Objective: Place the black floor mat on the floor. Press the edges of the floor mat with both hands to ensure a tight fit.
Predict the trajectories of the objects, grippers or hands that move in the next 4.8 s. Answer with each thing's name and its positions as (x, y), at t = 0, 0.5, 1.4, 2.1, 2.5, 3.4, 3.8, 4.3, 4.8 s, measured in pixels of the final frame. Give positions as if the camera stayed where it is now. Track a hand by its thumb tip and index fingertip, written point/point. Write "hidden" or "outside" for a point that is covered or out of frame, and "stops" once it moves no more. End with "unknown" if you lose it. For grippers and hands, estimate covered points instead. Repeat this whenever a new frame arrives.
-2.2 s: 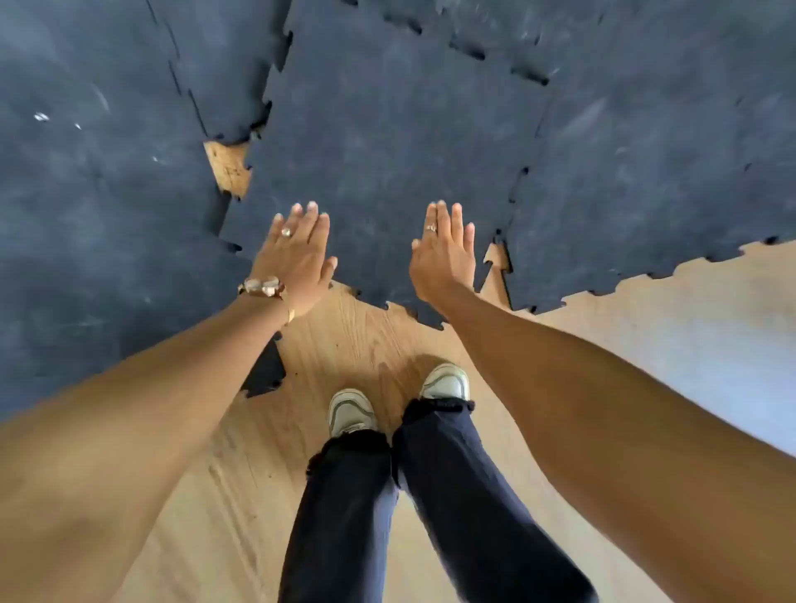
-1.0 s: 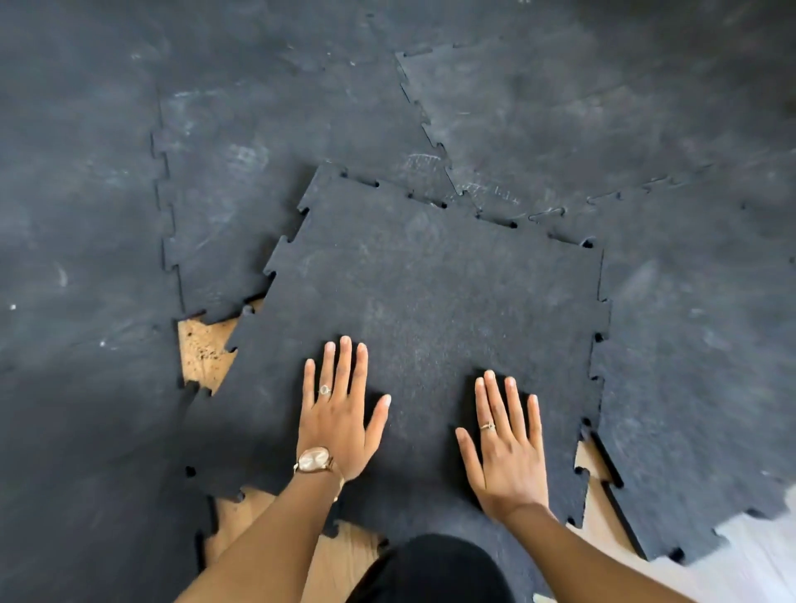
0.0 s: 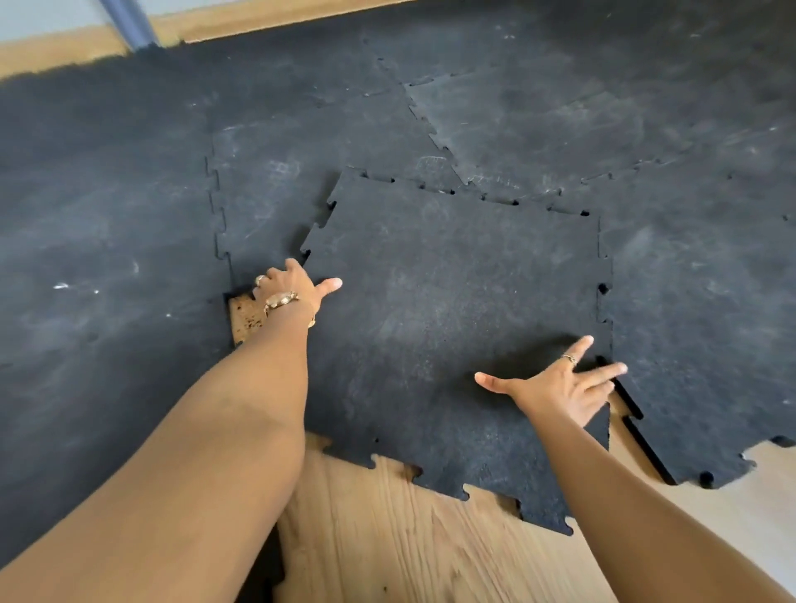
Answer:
black interlocking floor mat tile: (448, 329) (441, 369) (414, 398) (424, 402) (418, 405) (408, 396) (396, 374) (395, 368) (398, 367)
left hand: (337, 279)/(286, 277) (330, 373)/(288, 389) (296, 430)/(260, 477) (314, 435)/(270, 468) (304, 445)/(260, 484) (452, 284)/(424, 250) (476, 257)/(441, 225) (482, 256)/(446, 222) (458, 246)/(443, 227)
right hand: (475, 376)/(591, 338) (541, 365)/(625, 344) (541, 326)/(579, 330) (564, 340)/(594, 342) (557, 344)/(593, 343) (499, 302)/(554, 273) (495, 301)/(544, 273) (496, 297)/(549, 264) (505, 264)/(540, 262)

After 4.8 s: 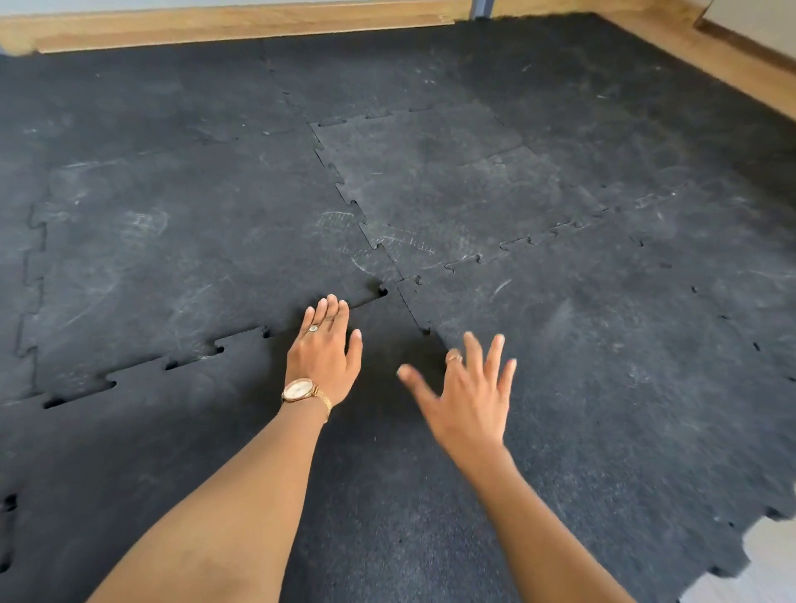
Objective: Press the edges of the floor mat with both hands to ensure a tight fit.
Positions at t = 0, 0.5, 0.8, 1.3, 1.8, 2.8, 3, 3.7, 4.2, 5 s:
black interlocking floor mat tile: (271, 504) (265, 506) (271, 506) (253, 513) (269, 515) (278, 525) (282, 525) (287, 510) stops
left hand: (356, 329)/(340, 302) (348, 334)/(317, 308) (356, 365)/(317, 331) (358, 371)/(318, 335) (360, 374)/(330, 336) (496, 484)/(476, 389) (494, 482)/(477, 392) (443, 433)/(412, 388) (368, 420)/(316, 386) (367, 418)/(316, 383)
right hand: (407, 365)/(453, 349) (418, 295)/(448, 272) (426, 296)/(466, 282) (456, 368)/(452, 348) (481, 403)/(480, 376) outside/(583, 599) outside/(585, 597) (555, 431)/(579, 406) (600, 409)/(640, 390) (452, 366)/(491, 334)

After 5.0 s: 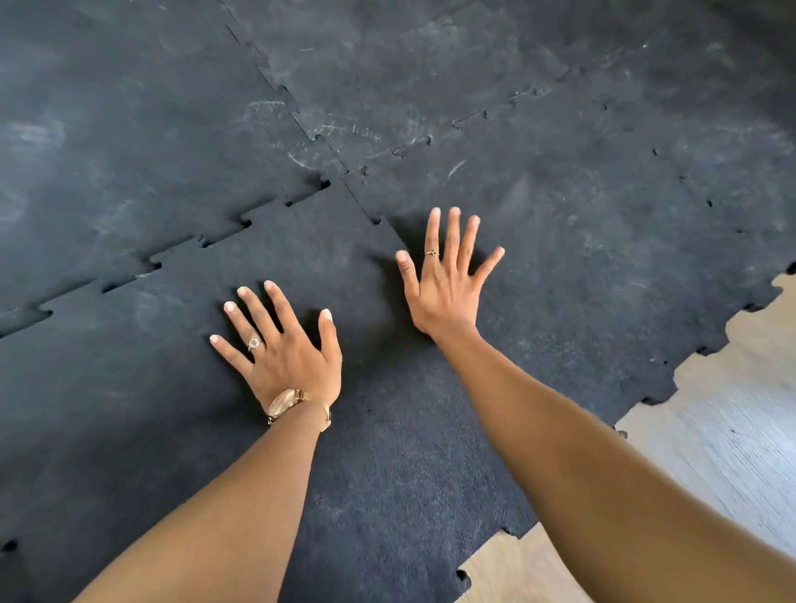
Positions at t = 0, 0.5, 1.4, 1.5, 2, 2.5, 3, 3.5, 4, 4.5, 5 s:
left hand: (321, 314)/(264, 288) (320, 315)/(263, 289) (276, 234)/(227, 211) (275, 236)/(226, 212) (267, 232)/(217, 211) (200, 266)/(127, 259) (201, 265)/(128, 256) (145, 297)/(67, 286) (131, 307)/(49, 293) (131, 308)/(54, 292) outside
right hand: (401, 254)/(439, 217) (374, 123)/(432, 79) (272, 123)/(296, 70) (263, 153)/(280, 105) (268, 170)/(280, 131) (227, 107)/(263, 62) (196, 172)/(223, 130) (196, 175)/(226, 139) (93, 138)/(137, 85) (112, 222)/(134, 178) (52, 215)/(89, 161)

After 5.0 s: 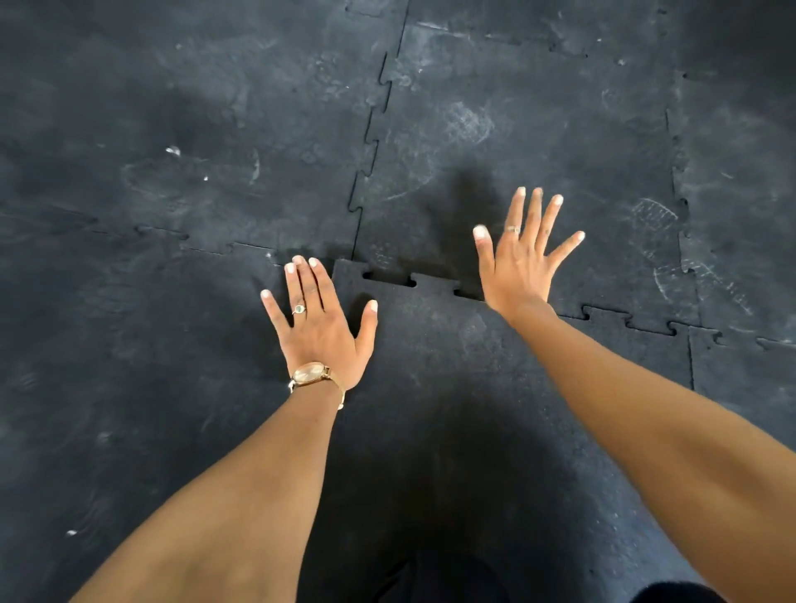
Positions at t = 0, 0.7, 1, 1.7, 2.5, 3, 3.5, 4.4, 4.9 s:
left hand: (367, 300)/(307, 264) (365, 174)/(318, 134) (371, 203)/(342, 159) (390, 336)/(375, 283) (388, 341)/(384, 297) (335, 341)/(311, 281) (379, 392)/(368, 332) (366, 500)/(331, 421) (351, 597)/(315, 512)
right hand: (483, 222)/(527, 190) (415, 219)/(440, 190) (419, 221)/(440, 192) (419, 222)/(439, 195) (421, 396)/(456, 364) (401, 392)/(449, 357) (351, 594)/(418, 443) outside/(416, 452) outside/(412, 457)

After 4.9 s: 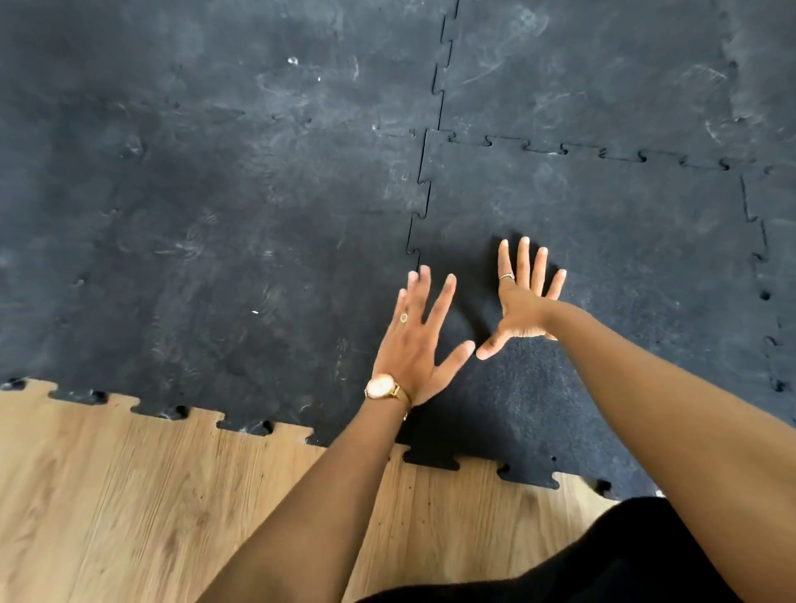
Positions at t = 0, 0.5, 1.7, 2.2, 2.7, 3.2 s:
left hand: (465, 337)/(434, 278) (474, 359)/(435, 295) (481, 151)/(446, 117) (450, 346)/(424, 308) (450, 356)/(427, 308) (451, 363)/(430, 315)
right hand: (468, 369)/(503, 248) (467, 364)/(500, 245) (476, 357)/(510, 238) (473, 353)/(509, 239) (472, 346)/(507, 235) (479, 350)/(509, 257)

